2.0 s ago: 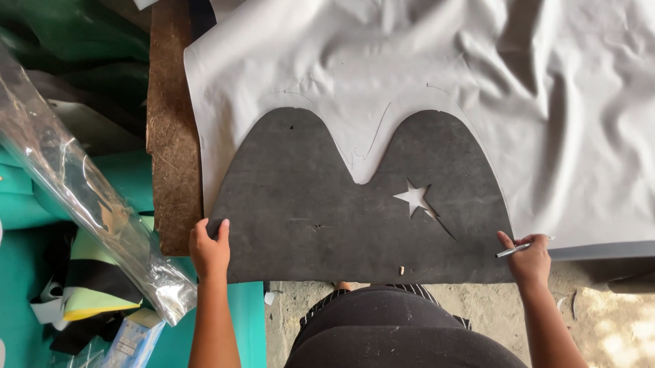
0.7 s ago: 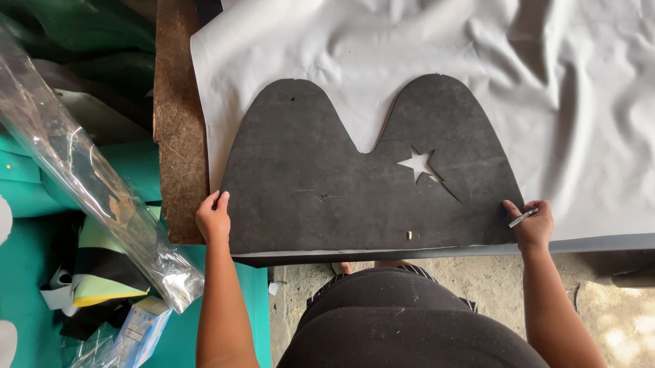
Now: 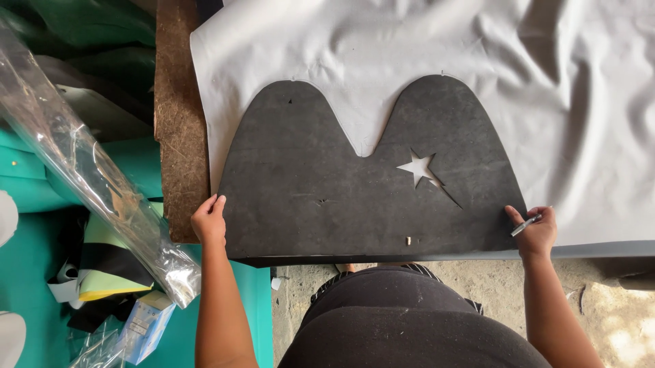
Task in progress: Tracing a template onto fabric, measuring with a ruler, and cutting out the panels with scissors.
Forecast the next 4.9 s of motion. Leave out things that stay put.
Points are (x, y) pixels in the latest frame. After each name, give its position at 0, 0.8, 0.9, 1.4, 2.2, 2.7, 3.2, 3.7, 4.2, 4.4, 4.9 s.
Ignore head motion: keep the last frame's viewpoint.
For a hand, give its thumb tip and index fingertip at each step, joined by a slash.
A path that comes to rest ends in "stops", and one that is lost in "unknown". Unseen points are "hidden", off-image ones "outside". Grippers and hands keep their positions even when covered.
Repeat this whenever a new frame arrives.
dark grey template with star cutout: (365, 186) (366, 185) (367, 185) (369, 184) (360, 183) (360, 183) (360, 183) (360, 183) (342, 215) (377, 152) (544, 95)
ballpoint pen with black cap: (526, 225) (526, 221) (525, 221) (526, 220) (506, 113) (422, 71) (467, 54) (535, 141) (506, 234) (587, 248) outside
left hand: (222, 197)/(217, 195) (224, 194)/(219, 193) (223, 194)/(219, 193) (224, 193)/(214, 186) (414, 185)/(409, 158) (413, 183)/(408, 158) (413, 183)/(409, 157) (340, 173)/(331, 157) (183, 211)/(186, 223) (171, 187)/(159, 180) (432, 257)/(434, 245)
right hand: (507, 207)/(530, 215) (506, 206)/(529, 213) (506, 206)/(528, 213) (507, 206)/(527, 213) (484, 105)/(485, 99) (410, 80)/(410, 78) (447, 63)/(452, 67) (530, 139)/(532, 137) (478, 225)/(503, 227) (546, 205)/(574, 227) unknown

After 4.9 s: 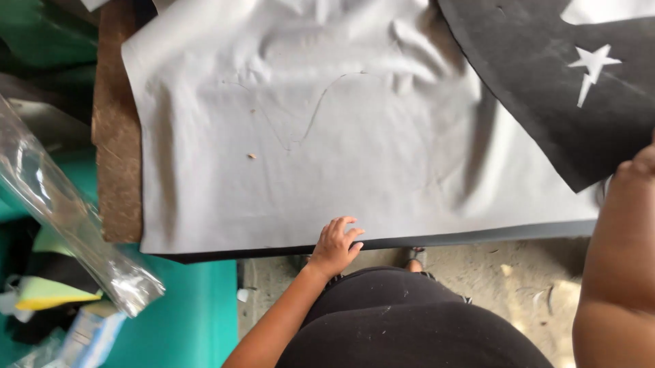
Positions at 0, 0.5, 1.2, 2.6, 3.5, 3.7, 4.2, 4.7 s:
dark grey template with star cutout: (462, 134) (636, 125) stops
ballpoint pen with black cap: (559, 148) (624, 102) (534, 128) (308, 190) (320, 184) (321, 176) (454, 119) (464, 116)
left hand: (360, 243)/(361, 232) (426, 232)/(426, 209) (426, 228)/(421, 207) (333, 250)/(341, 230) (334, 247)/(342, 231) (338, 242)/(342, 231) (410, 244)/(415, 234) (430, 220)/(445, 204)

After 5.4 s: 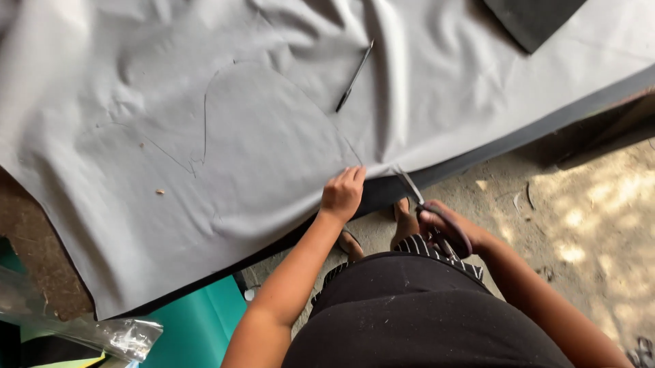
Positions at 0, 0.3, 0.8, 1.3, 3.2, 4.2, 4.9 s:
scissors with dark handles: (426, 210) (407, 237) (388, 214) (463, 224) (502, 104) stops
long yellow ruler: hidden hidden hidden hidden hidden (320, 214) (174, 30)
left hand: (358, 179)/(365, 168) (368, 188)/(367, 183) (368, 198)/(370, 194) (367, 202)/(366, 182) (267, 186)/(267, 187) (115, 299)/(104, 296) (109, 279)/(106, 274)
right hand: (421, 217)/(418, 217) (404, 245)/(401, 239) (383, 221)/(384, 221) (440, 232)/(441, 216) (502, 38)/(488, 20) (415, 185)/(396, 167) (338, 115)/(331, 114)

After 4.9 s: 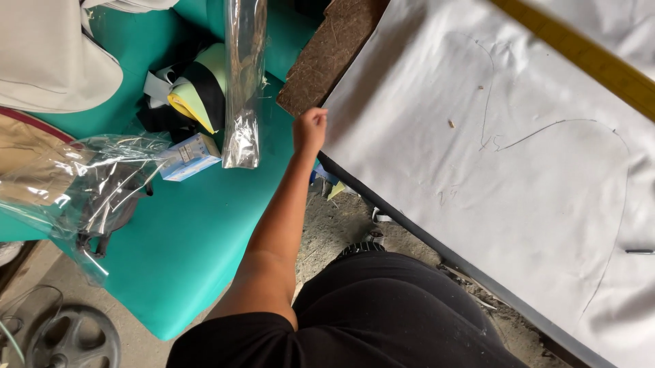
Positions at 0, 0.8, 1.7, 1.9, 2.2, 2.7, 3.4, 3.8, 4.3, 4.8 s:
ballpoint pen with black cap: (641, 250) (641, 250) (641, 250) (641, 250) (641, 250) (643, 270) (604, 343) (605, 339) (602, 334) outside
long yellow ruler: (583, 53) (493, 257) (503, 271) (497, 267) (475, 269) (475, 270) (478, 270) (478, 270) (477, 269) (514, 280)
left hand: (324, 115)/(327, 110) (351, 150)/(336, 134) (361, 167)/(334, 138) (356, 165)/(322, 134) (360, 162)/(326, 147) (360, 162)/(327, 145) (364, 163)/(331, 148) (363, 163)/(329, 146) (361, 163)/(327, 147) (362, 169)/(330, 139)
right hand: (651, 260)/(636, 248) (503, 262)/(496, 262) (495, 279)/(487, 290) (577, 301)/(570, 311) outside outside/(647, 265) (575, 301)/(572, 319) (581, 300)/(575, 318) (575, 298)/(577, 318) (654, 334)/(625, 333)

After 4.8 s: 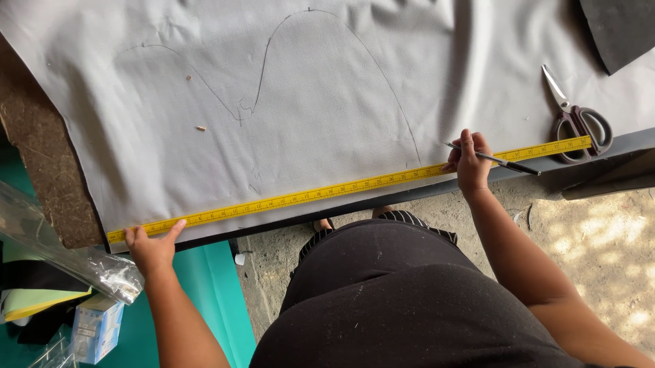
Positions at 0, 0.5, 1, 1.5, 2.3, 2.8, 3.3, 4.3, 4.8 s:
ballpoint pen with black cap: (491, 158) (495, 155) (501, 155) (479, 142) (484, 158) (492, 155) (467, 142) (447, 163) (469, 161)
long yellow ruler: (358, 186) (360, 185) (365, 187) (342, 190) (346, 189) (349, 191) (335, 193) (351, 192) (349, 192)
right hand: (467, 129)/(455, 143) (469, 128)/(458, 142) (473, 132)/(468, 137) (475, 126)/(466, 140) (453, 135)/(446, 150) (458, 137)/(460, 134) (467, 126)/(458, 142) (422, 168)/(420, 176) (434, 161)/(432, 163)

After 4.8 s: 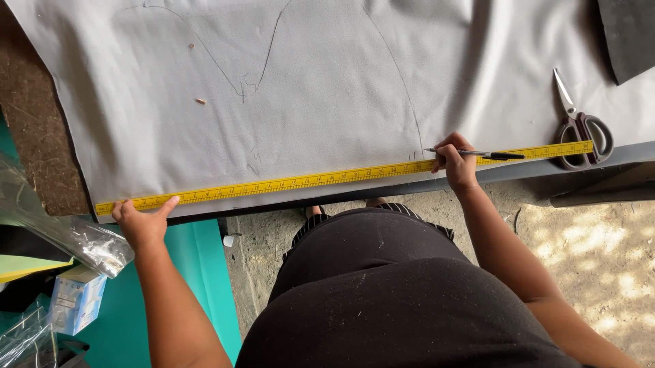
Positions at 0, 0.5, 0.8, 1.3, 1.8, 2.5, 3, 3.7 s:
ballpoint pen with black cap: (475, 153) (479, 152) (479, 151) (482, 152) (481, 147) (483, 154) (485, 151) (143, 145)
long yellow ruler: (352, 175) (356, 175) (359, 175) (358, 178) (354, 179) (354, 179) (350, 180) (262, 190)
left hand: (174, 196)/(129, 201) (178, 196)/(132, 200) (183, 199)/(135, 201) (189, 196)/(145, 198) (192, 195)/(139, 199) (183, 201)/(135, 203) (185, 202)/(137, 205) (193, 193)/(141, 196)
right hand: (440, 150)/(439, 152) (445, 149)/(445, 151) (444, 147)/(440, 146) (453, 146)/(457, 150) (454, 143)/(456, 146) (447, 149)/(443, 148) (448, 148)/(445, 146) (132, 175)/(132, 171)

